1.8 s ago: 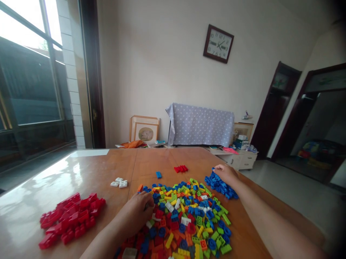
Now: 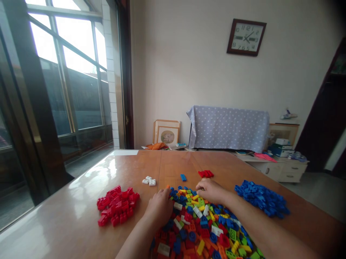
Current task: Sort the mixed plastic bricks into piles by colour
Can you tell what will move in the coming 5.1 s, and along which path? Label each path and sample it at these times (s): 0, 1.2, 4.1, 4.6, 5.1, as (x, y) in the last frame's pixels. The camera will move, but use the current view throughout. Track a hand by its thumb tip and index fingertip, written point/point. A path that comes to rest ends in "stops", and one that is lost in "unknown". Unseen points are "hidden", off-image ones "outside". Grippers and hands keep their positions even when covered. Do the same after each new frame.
left hand: (169, 201)/(173, 194) (174, 204)/(173, 207) (175, 205)/(173, 208) (176, 205)/(174, 207) (176, 204)/(177, 205)
right hand: (200, 193)/(199, 194) (186, 174)/(187, 174) (187, 175)/(188, 174) (187, 176)/(188, 175) (211, 183)/(208, 183)

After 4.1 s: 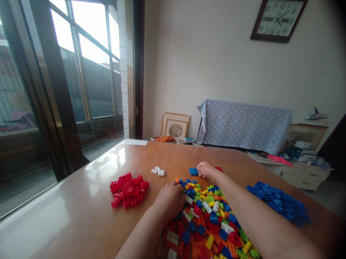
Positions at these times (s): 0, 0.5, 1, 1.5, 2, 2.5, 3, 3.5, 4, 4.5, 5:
white brick: (189, 199) (189, 199) (189, 199) (189, 199) (189, 199) (189, 199) (189, 199) (191, 198) (186, 186) hidden hidden
left hand: (184, 197)/(182, 199) (185, 197)/(183, 199) (185, 196)/(186, 197) (192, 190)/(196, 187) (179, 185)/(179, 182) (181, 196)/(182, 189) (188, 201)/(196, 196) (197, 201)/(198, 195) (190, 192)/(189, 186) (163, 169)/(162, 163) (156, 166)/(154, 164)
right hand: (195, 169)/(196, 169) (195, 170)/(197, 169) (223, 180)/(219, 179) (246, 186)/(239, 184) (243, 199)/(241, 199) (236, 221)/(229, 208) (230, 209)/(226, 205) (232, 202)/(228, 201) unknown

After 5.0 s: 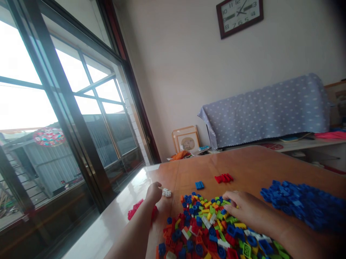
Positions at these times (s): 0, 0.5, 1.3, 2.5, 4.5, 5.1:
left hand: (162, 189)/(161, 186) (164, 186)/(162, 185) (201, 214)/(204, 208) (208, 223)/(211, 224) (201, 216)/(206, 213) (186, 203)/(187, 199)
right hand: (227, 206)/(224, 202) (228, 206)/(225, 202) (234, 210)/(234, 213) (242, 221)/(232, 213) (240, 211)/(240, 212) (237, 207)/(230, 204)

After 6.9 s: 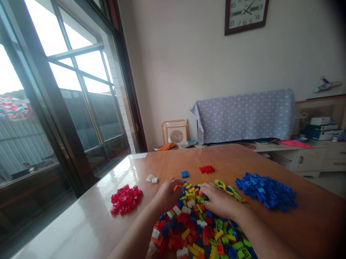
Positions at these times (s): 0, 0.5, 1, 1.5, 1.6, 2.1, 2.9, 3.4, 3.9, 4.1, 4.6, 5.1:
left hand: (183, 188)/(186, 185) (194, 193)/(194, 191) (197, 198)/(197, 199) (200, 204)/(201, 207) (198, 200)/(201, 202) (209, 207)/(209, 202) (202, 191)/(202, 191) (168, 176)/(166, 174) (177, 177)/(179, 176) (186, 179)/(187, 181) (202, 181)/(200, 186) (194, 174)/(195, 180)
right hand: (209, 203)/(203, 200) (204, 196)/(201, 194) (209, 187)/(208, 190) (209, 187)/(208, 190) (209, 186)/(209, 189) (211, 184)/(210, 187) (212, 181)/(212, 185) stops

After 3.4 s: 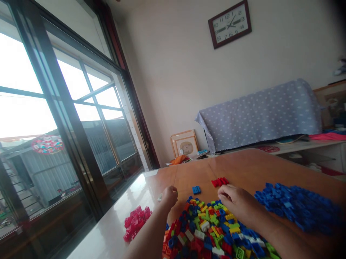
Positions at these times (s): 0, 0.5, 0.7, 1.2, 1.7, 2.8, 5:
left hand: (178, 193)/(176, 191) (188, 194)/(190, 192) (196, 196)/(198, 198) (212, 198)/(211, 204) (201, 191)/(205, 197) (189, 198)/(190, 198) unknown

